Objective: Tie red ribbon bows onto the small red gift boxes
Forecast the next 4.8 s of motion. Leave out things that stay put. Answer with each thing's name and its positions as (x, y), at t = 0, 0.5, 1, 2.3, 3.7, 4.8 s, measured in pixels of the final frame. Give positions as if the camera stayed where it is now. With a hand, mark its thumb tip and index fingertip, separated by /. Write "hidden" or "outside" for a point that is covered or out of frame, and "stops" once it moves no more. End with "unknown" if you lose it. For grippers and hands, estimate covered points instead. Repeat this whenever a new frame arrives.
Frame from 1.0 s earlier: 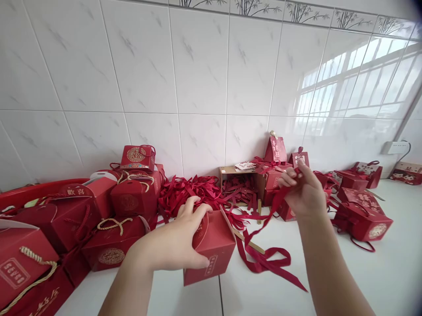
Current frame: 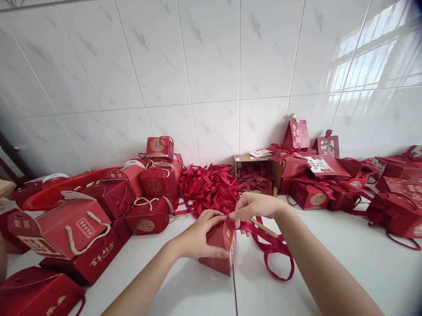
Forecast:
small red gift box: (219, 246) (219, 245) (219, 248) (218, 251) (216, 258) (216, 251)
red satin ribbon: (262, 235) (260, 234) (258, 233) (258, 233) (252, 240) (265, 215)
left hand: (229, 261)/(230, 219) (229, 260)/(228, 220) (229, 261)/(229, 223) (230, 262)/(229, 224) (222, 229)/(225, 235) (211, 226)/(215, 210)
right hand: (229, 218)/(233, 229) (229, 217)/(233, 227) (227, 213)/(232, 225) (228, 215)/(235, 228) (230, 235)/(226, 233) (316, 185)/(308, 195)

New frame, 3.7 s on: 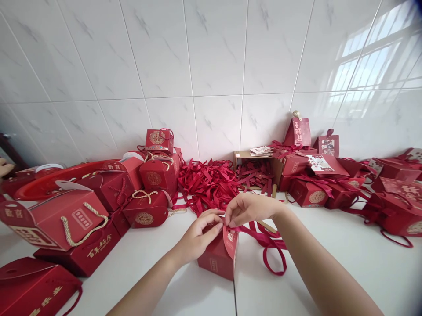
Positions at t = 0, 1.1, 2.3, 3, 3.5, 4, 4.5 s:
small red gift box: (220, 251) (220, 246) (217, 253) (220, 254) (209, 235) stops
red satin ribbon: (254, 234) (274, 209) (236, 243) (236, 239) (223, 224) (216, 213) (214, 209)
left hand: (223, 223)/(226, 229) (212, 220)/(216, 205) (205, 236)/(207, 208) (202, 221)/(201, 227) (198, 219)/(197, 221) (192, 207)/(185, 219) (189, 207)/(175, 218)
right hand: (231, 229)/(227, 227) (331, 178)/(321, 188) (214, 222)/(226, 225) (215, 220)/(231, 224) (220, 236)/(240, 227) (223, 216)/(233, 215) (226, 209)/(234, 212)

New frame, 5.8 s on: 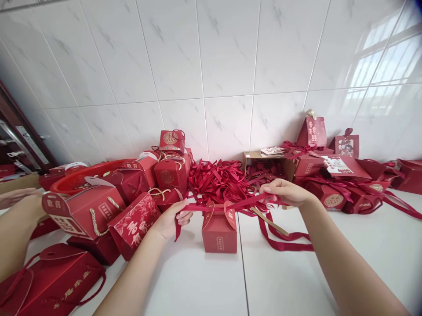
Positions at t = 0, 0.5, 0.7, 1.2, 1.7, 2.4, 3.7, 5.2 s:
small red gift box: (220, 231) (220, 231) (220, 231) (220, 231) (238, 236) (236, 243) (235, 248) (242, 247)
red satin ribbon: (232, 206) (241, 185) (249, 178) (264, 170) (266, 182) (265, 177) (231, 202) (243, 230)
left hand: (190, 200)/(180, 215) (172, 163)/(186, 167) (185, 162)/(195, 158) (210, 164)/(209, 161) (204, 161)/(200, 160) (206, 159)/(202, 157) (229, 183)/(227, 179) (234, 232)/(228, 221)
right hand: (264, 190)/(272, 203) (272, 157)/(252, 164) (271, 158)/(253, 160) (271, 161)/(274, 145) (273, 160)/(270, 164) (274, 160)/(274, 163) (243, 186)/(231, 193) (260, 240)/(252, 219)

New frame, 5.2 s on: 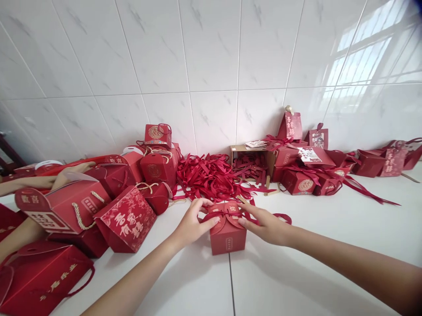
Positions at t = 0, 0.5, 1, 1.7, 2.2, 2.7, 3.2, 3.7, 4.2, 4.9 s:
small red gift box: (227, 231) (230, 232) (230, 232) (240, 252) (240, 254) (238, 252) (238, 251) (240, 256) stops
red satin ribbon: (226, 213) (230, 218) (231, 218) (241, 231) (245, 221) (243, 225) (242, 226) (236, 221) (240, 220) (236, 226)
left hand: (217, 216)/(213, 207) (222, 219)/(213, 207) (223, 221)/(209, 210) (233, 245)/(226, 221) (229, 216)/(234, 194) (228, 218)/(226, 197) (229, 225)/(218, 236) (250, 197)/(251, 202) (234, 222)/(230, 228) (232, 225)/(229, 229)
right hand: (239, 219)/(234, 204) (240, 226)/(254, 226) (245, 216)/(256, 219) (254, 220)/(255, 225) (255, 224)/(252, 225) (236, 226)/(238, 233) (239, 222)/(238, 229) (240, 233)/(241, 239) (236, 221)/(247, 232) (238, 228)/(234, 234)

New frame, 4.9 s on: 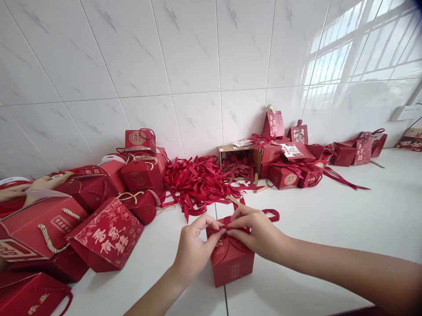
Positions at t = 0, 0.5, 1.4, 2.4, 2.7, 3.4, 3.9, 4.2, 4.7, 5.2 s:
small red gift box: (232, 258) (229, 256) (225, 267) (227, 268) (225, 269) (223, 267) (221, 267) (222, 269) (227, 268) (227, 266)
red satin ribbon: (224, 229) (223, 227) (226, 242) (224, 250) (222, 249) (216, 248) (216, 250) (217, 249) (223, 247) (225, 246)
left hand: (220, 228)/(218, 233) (219, 222)/(212, 221) (220, 240)/(219, 244) (213, 247)/(218, 250) (210, 247)/(214, 250) (208, 241)/(210, 241) (203, 238)/(205, 245) (211, 239)/(202, 241) (224, 238)/(207, 245) (223, 243)/(203, 244)
right hand: (226, 231)/(223, 237) (222, 226)/(228, 240) (233, 236)/(233, 239) (224, 240)/(231, 239) (234, 239)/(223, 241) (241, 258)/(211, 258) (236, 263)/(216, 269) (237, 258)/(218, 269) (235, 236)/(232, 240) (234, 227)/(239, 221)

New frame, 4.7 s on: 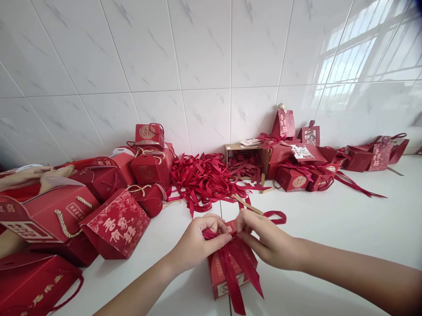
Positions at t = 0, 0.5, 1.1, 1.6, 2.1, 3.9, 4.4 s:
small red gift box: (232, 265) (232, 264) (232, 265) (231, 264) (231, 262) hidden (366, 172)
red satin ribbon: (229, 245) (231, 244) (230, 243) (230, 244) (230, 246) hidden (372, 165)
left hand: (231, 235)/(213, 241) (230, 241)/(210, 240) (231, 239)/(228, 243) (231, 238)/(224, 244) (231, 241)/(226, 245) (213, 220)/(210, 207) (201, 220)/(199, 206)
right hand: (243, 234)/(239, 239) (241, 225)/(247, 220) (234, 233)/(250, 237) (237, 234)/(250, 242) (241, 233)/(252, 242) (294, 167)/(302, 159) (260, 246)/(250, 226)

